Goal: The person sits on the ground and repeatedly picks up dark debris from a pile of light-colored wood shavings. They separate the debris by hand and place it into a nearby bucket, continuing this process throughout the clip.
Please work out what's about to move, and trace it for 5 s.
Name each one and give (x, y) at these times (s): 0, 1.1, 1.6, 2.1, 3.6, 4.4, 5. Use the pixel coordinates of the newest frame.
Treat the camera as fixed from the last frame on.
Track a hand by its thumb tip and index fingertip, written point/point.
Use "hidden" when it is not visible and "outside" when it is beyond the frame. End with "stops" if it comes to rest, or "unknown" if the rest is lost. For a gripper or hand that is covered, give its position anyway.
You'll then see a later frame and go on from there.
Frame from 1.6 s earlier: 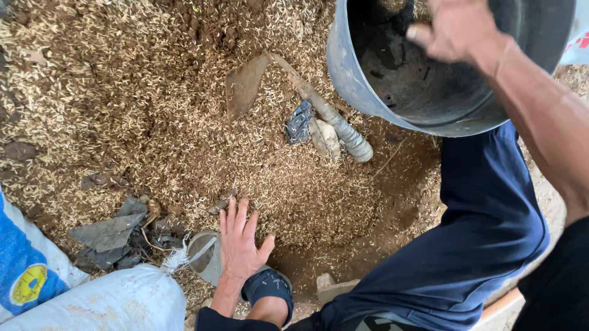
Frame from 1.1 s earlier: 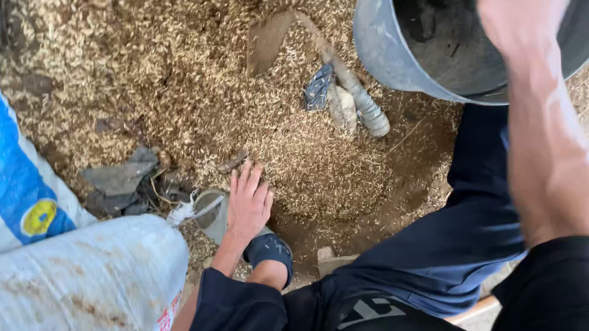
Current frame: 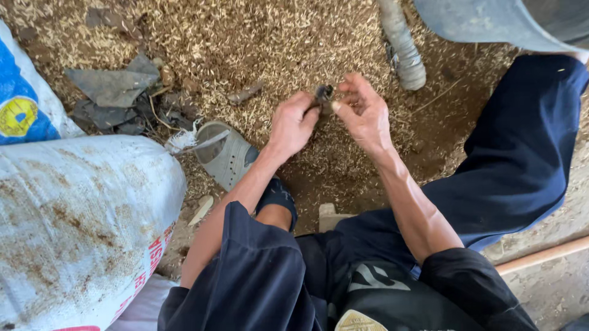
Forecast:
small black plastic seedling bag: (323, 95) (320, 68) (320, 112) (316, 116) (321, 134) (264, 116) (278, 124)
hand trowel with wrapped handle: (396, 26) (396, 26) (396, 26) (396, 26) (396, 26) (386, 20) (379, 15)
left hand: (316, 110)/(317, 108) (309, 100)/(314, 96) (310, 116)/(313, 116) (307, 122)/(312, 115) (313, 130)/(317, 112) (249, 109)/(249, 97) (269, 126)/(269, 113)
right hand: (333, 105)/(338, 84) (335, 62)/(335, 53) (318, 134)/(319, 122) (321, 123)/(318, 117) (329, 125)/(327, 124) (367, 37)/(379, 29) outside

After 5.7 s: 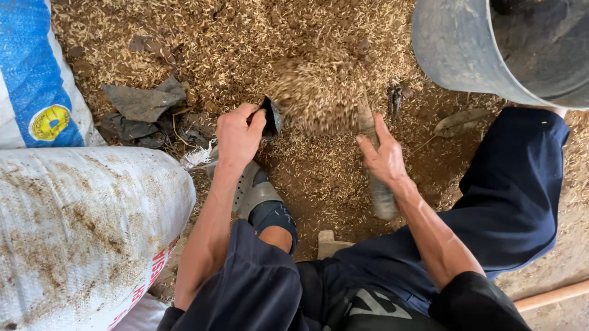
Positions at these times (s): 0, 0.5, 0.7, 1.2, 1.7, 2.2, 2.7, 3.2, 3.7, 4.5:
small black plastic seedling bag: (271, 118) (257, 116) (261, 111) (322, 117) (315, 120) (318, 112) (308, 105) (313, 127) (314, 102) (328, 108)
hand trowel with wrapped handle: (367, 129) (394, 80) stops
left hand: (260, 112)/(258, 110) (245, 110)/(243, 111) (252, 105)/(250, 103) (315, 112)/(307, 115) (307, 119)/(307, 119) (299, 123)/(308, 111) (300, 114)/(293, 110) (299, 120)/(294, 120) (295, 114)/(293, 108) (310, 102)/(316, 77)
right hand: (362, 131)/(380, 104) (301, 89)/(290, 43) (305, 131)/(290, 85) (370, 120)/(364, 116) (369, 110)/(349, 102) (327, 113)/(320, 100) (323, 102)/(321, 105) (362, 79)/(388, 45) (318, 112)/(320, 91) (353, 127)/(351, 111)

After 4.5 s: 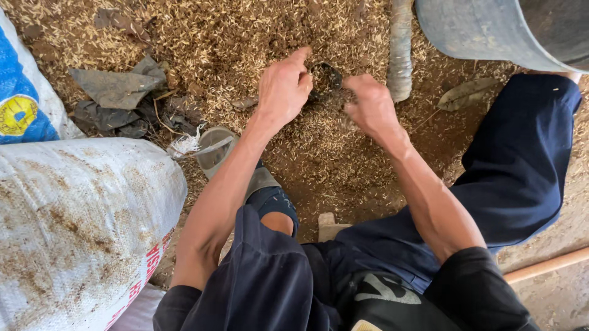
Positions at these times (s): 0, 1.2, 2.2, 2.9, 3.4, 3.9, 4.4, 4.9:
small black plastic seedling bag: (323, 82) (345, 117) (339, 126) (338, 129) (301, 114) (339, 117) (340, 120) (340, 123)
left hand: (302, 76)/(307, 47) (331, 116)/(327, 115) (321, 129)/(321, 122) (324, 123)/(323, 120) (279, 119)/(281, 106) (332, 110)/(326, 101) (354, 104)/(336, 110) (324, 126)/(319, 122)
right hand: (350, 102)/(348, 84) (346, 114)/(336, 100) (344, 129)/(344, 108) (339, 108)/(331, 101) (339, 95)/(337, 60) (357, 136)/(353, 122) (372, 128)/(372, 121) (396, 131)/(390, 124)

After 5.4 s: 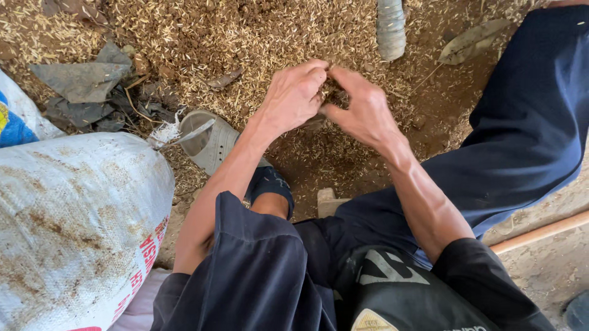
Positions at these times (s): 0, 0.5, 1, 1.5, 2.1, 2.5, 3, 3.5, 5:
small black plastic seedling bag: (332, 92) (272, 109) (296, 102) (311, 92) (306, 81) (319, 80) (310, 67) stops
left hand: (313, 90)/(315, 81) (255, 110)/(253, 95) (276, 98)/(277, 92) (294, 98)/(291, 93) (288, 88)/(287, 86) (298, 81)/(300, 80) (299, 69)/(287, 78) (305, 80)/(290, 69) (296, 72)/(294, 57)
right hand: (336, 95)/(335, 63) (298, 90)/(291, 71) (333, 91)/(326, 84) (335, 92)/(326, 76) (350, 64)/(343, 65) (323, 78)/(316, 60) (329, 82)/(325, 77) (325, 88)/(331, 94) (314, 65)/(308, 54)

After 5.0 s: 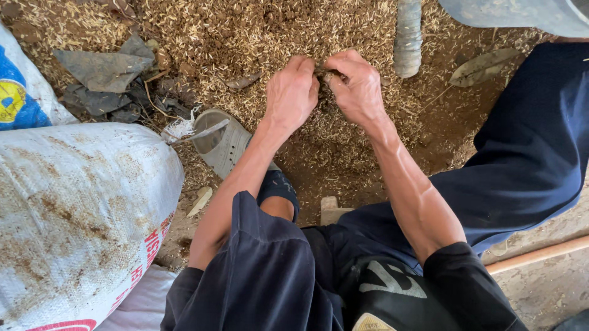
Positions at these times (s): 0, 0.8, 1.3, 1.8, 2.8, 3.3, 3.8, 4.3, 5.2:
small black plastic seedling bag: (323, 78) (321, 79) (327, 81) (324, 81) (340, 89) (338, 90) (343, 86) (333, 84) (333, 86)
left hand: (311, 81)/(311, 67) (308, 78)/(307, 76) (309, 86)/(307, 80) (302, 79)/(300, 80) (325, 79)/(318, 86) (320, 86)/(316, 87) (325, 89)/(325, 87) (317, 73)/(317, 83) (303, 104)/(299, 86)
right hand: (331, 76)/(326, 65) (333, 75)/(331, 63) (337, 78)/(338, 66) (351, 103)/(366, 95) (364, 122)/(362, 107) (363, 95)/(353, 79) (342, 84)/(337, 73) (344, 88)/(343, 73) (343, 137)/(350, 113)

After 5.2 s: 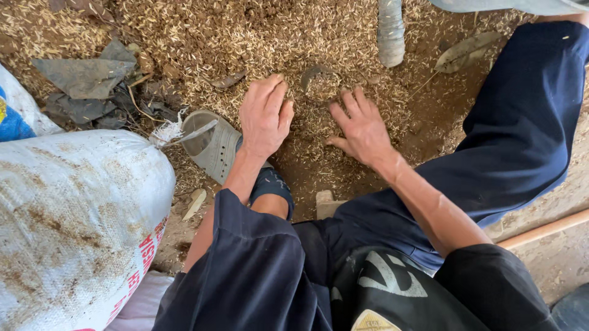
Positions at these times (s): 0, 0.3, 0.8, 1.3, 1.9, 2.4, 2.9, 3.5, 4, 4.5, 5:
small black plastic seedling bag: (320, 84) (320, 84) (320, 84) (320, 84) (320, 84) (320, 84) (320, 84) (309, 70) outside outside outside
left hand: (290, 100)/(285, 82) (289, 96)/(289, 76) (289, 99)/(291, 80) (292, 104)/(298, 85) (270, 123)/(248, 98) (266, 113)/(239, 84) (265, 112)/(237, 82) (261, 107)/(236, 75) (265, 109)/(237, 77) (263, 117)/(236, 86) (265, 121)/(238, 90)
right hand: (333, 130)/(338, 106) (353, 114)/(346, 95) (345, 111)/(350, 76) (306, 122)/(318, 78) (331, 107)/(347, 71) (344, 99)/(338, 91) (305, 128)/(316, 83) (306, 83)/(292, 62) outside outside outside

